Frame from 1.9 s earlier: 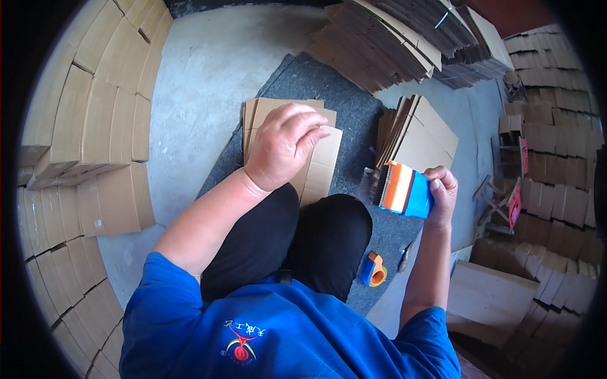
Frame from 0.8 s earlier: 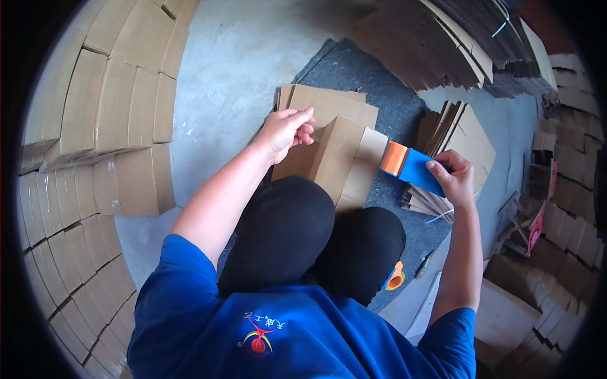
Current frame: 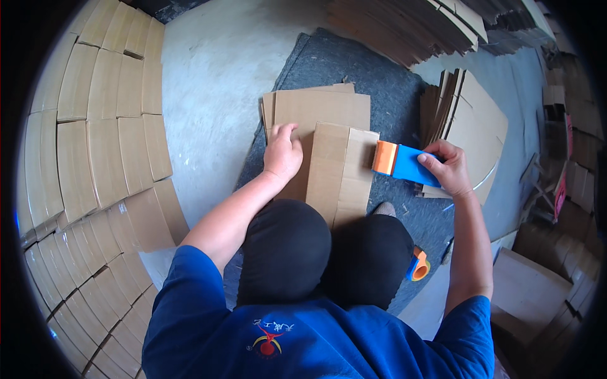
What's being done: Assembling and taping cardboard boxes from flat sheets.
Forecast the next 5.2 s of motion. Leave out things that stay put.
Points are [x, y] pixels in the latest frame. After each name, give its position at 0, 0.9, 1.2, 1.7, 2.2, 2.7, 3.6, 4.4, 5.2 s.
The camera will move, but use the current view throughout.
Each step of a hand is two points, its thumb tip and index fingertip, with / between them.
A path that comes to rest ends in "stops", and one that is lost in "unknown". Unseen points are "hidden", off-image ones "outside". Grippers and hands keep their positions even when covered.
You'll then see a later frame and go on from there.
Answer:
blue and orange tape dispenser: [406, 164] [387, 163] [445, 177] [389, 178] [394, 176] [400, 172] [400, 175] [450, 221] [398, 235]
brown cardboard box: [340, 172] [340, 172] [340, 172] [333, 173] [327, 173] [329, 174] [326, 177] [335, 233] [335, 233]
left hand: [303, 140]/[300, 129] [351, 129]/[340, 129] [354, 129]/[342, 129] [324, 107]/[328, 114] [317, 109]/[320, 122] [327, 113]/[321, 119] [366, 151]/[345, 128] [387, 180]/[427, 208] [294, 200]/[294, 205]
right hand: [418, 157]/[424, 155] [394, 159]/[410, 159] [449, 172]/[463, 171] [399, 178]/[402, 162] [380, 188]/[374, 157] [370, 169]/[368, 151] [369, 171]/[367, 173] [486, 236]/[480, 211] [413, 233]/[418, 223]

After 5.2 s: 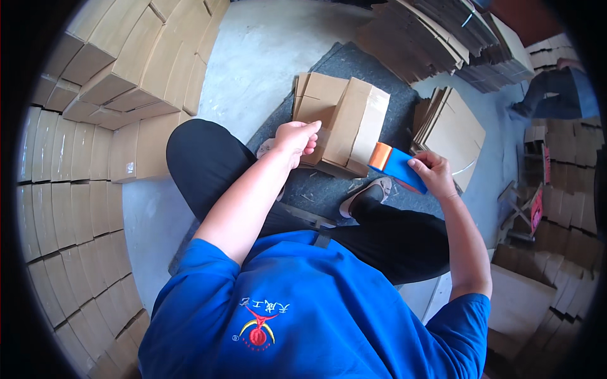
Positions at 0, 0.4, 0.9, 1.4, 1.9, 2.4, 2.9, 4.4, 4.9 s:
blue and orange tape dispenser: [396, 166] [382, 169] [383, 171] [396, 176] [373, 173] [388, 184] [384, 201] [399, 130] [369, 119]
brown cardboard box: [354, 127] [354, 127] [354, 127] [362, 123] [360, 124] [358, 124] [354, 125] [337, 104] [337, 104]
left hand: [320, 123]/[316, 131] [314, 139]/[312, 147] [305, 146]/[301, 137] [361, 180]/[356, 138] [358, 185]/[354, 141] [336, 130]/[316, 112] [343, 102]/[325, 88] [374, 111]/[384, 112] [315, 81]/[314, 85]
right hand: [410, 159]/[412, 159] [393, 167]/[397, 164] [393, 169]/[397, 166] [402, 176]/[411, 173] [376, 173]/[389, 172] [362, 172]/[363, 154] [354, 196]/[355, 194] [414, 135]/[414, 128] [381, 118]/[385, 114]

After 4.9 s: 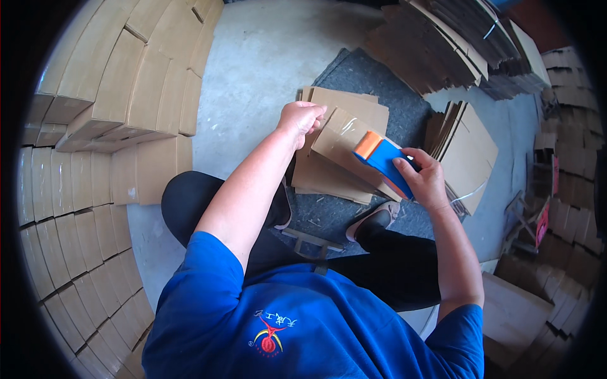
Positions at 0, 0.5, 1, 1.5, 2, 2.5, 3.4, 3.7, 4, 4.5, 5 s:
blue and orange tape dispenser: [384, 159] [367, 150] [367, 150] [405, 176] [421, 195] [419, 194] [409, 189] [412, 207] [403, 202] [406, 200] [425, 187]
brown cardboard box: [351, 150] [351, 150] [357, 154] [371, 154] [376, 159] [391, 159] [406, 165] [408, 167] [403, 163] [378, 153] [370, 156]
left hand: [325, 108]/[323, 111] [322, 118]/[320, 120] [339, 118]/[327, 122] [334, 116]/[326, 125] [326, 115]/[317, 121] [397, 199]/[409, 161] [392, 196]/[407, 161] [389, 200]/[404, 163] [386, 202]/[407, 164] [399, 192]/[406, 156] [346, 109]/[328, 125]
right hand: [398, 161]/[402, 154] [376, 150]/[384, 144] [377, 147]/[385, 144] [415, 175]/[422, 178] [430, 198]/[434, 196] [427, 197]/[431, 194] [415, 190]/[420, 193] [393, 192]/[394, 189] [382, 191]/[390, 176] [401, 177]/[409, 186] [416, 166]/[420, 162]

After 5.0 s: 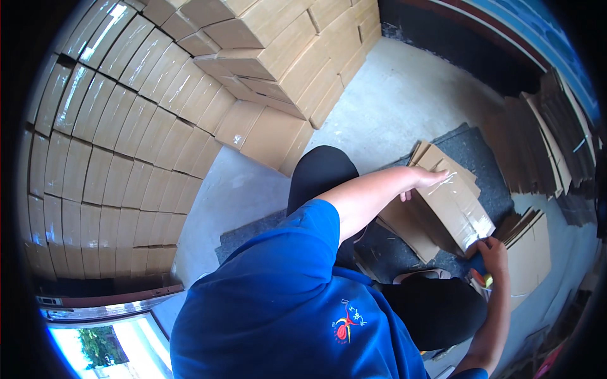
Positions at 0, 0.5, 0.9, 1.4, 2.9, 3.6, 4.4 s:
blue and orange tape dispenser: [479, 264] [453, 149] [408, 164] [484, 226] [477, 235] [443, 200] [466, 233]
brown cardboard box: [452, 208] [356, 111] [250, 166] [225, 129] [219, 117] [219, 113] [224, 120]
left hand: [449, 167]/[428, 176] [313, 112]/[333, 115] [226, 203]/[240, 194] [220, 155]/[224, 160] [254, 105]/[247, 102] [260, 97]/[246, 90] [370, 124]/[373, 124]
right hand: [480, 242]/[484, 242] [450, 149]/[452, 122] [416, 152]/[418, 129] [497, 212]/[504, 202] [489, 223]/[491, 222] [453, 187]/[456, 185] [476, 241]/[486, 224]

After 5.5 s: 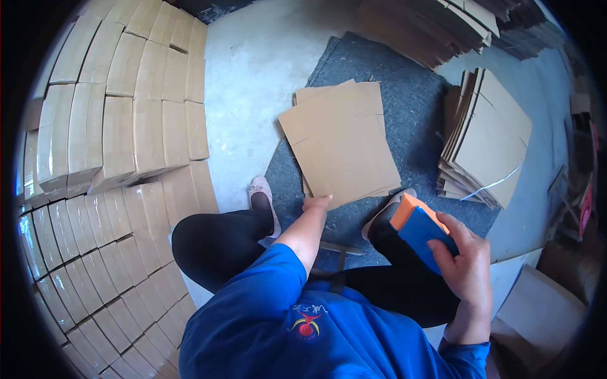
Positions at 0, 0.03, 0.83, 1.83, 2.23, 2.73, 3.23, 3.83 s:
blue and orange tape dispenser: [423, 232] [424, 233] [434, 232] [365, 200] hidden hidden hidden [410, 179]
brown cardboard box blank: [341, 144] [339, 144] [338, 131] [340, 169] [333, 173] [342, 164] [341, 159] [343, 158]
left hand: [329, 197]/[309, 198] [330, 197]/[314, 200] [313, 165]/[311, 167] [349, 159]/[345, 158] [324, 161]/[318, 140] [309, 177]/[299, 149] [332, 177]/[329, 172] [354, 120]/[365, 94]
right hand: [434, 244]/[442, 217] [435, 243]/[444, 216] [446, 232]/[450, 210] [339, 185]/[362, 180] [339, 178]/[354, 175] [384, 144]/[390, 147] [381, 143]/[384, 150] [376, 143]/[380, 153]

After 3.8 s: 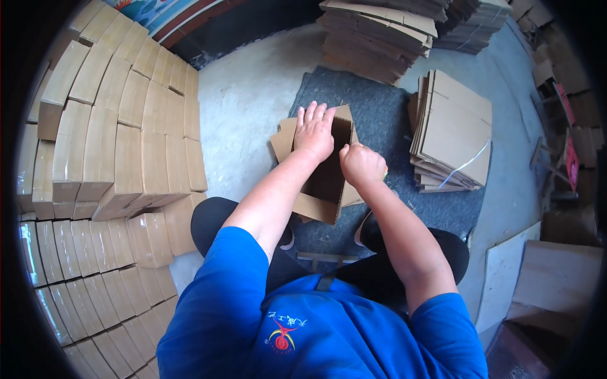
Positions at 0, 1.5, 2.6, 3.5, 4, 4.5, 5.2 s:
blue and orange tape dispenser: [383, 171] [367, 232] hidden [361, 174] [350, 156] [351, 157] [394, 137]
brown cardboard box blank: [323, 166] [314, 174] [317, 178] [318, 176] [316, 168] [319, 169] [323, 169]
left hand: [328, 132]/[333, 110] [331, 164]/[321, 143] [337, 156]/[327, 132] [320, 170]/[328, 145] [311, 174]/[323, 154] [324, 150]/[319, 126] [335, 122]/[333, 114]
right hand: [347, 146]/[354, 155] [318, 223]/[338, 190] [342, 181]/[357, 175] [336, 172]/[352, 156] [338, 170]/[358, 162] [340, 172]/[359, 164] [407, 140]/[413, 126]

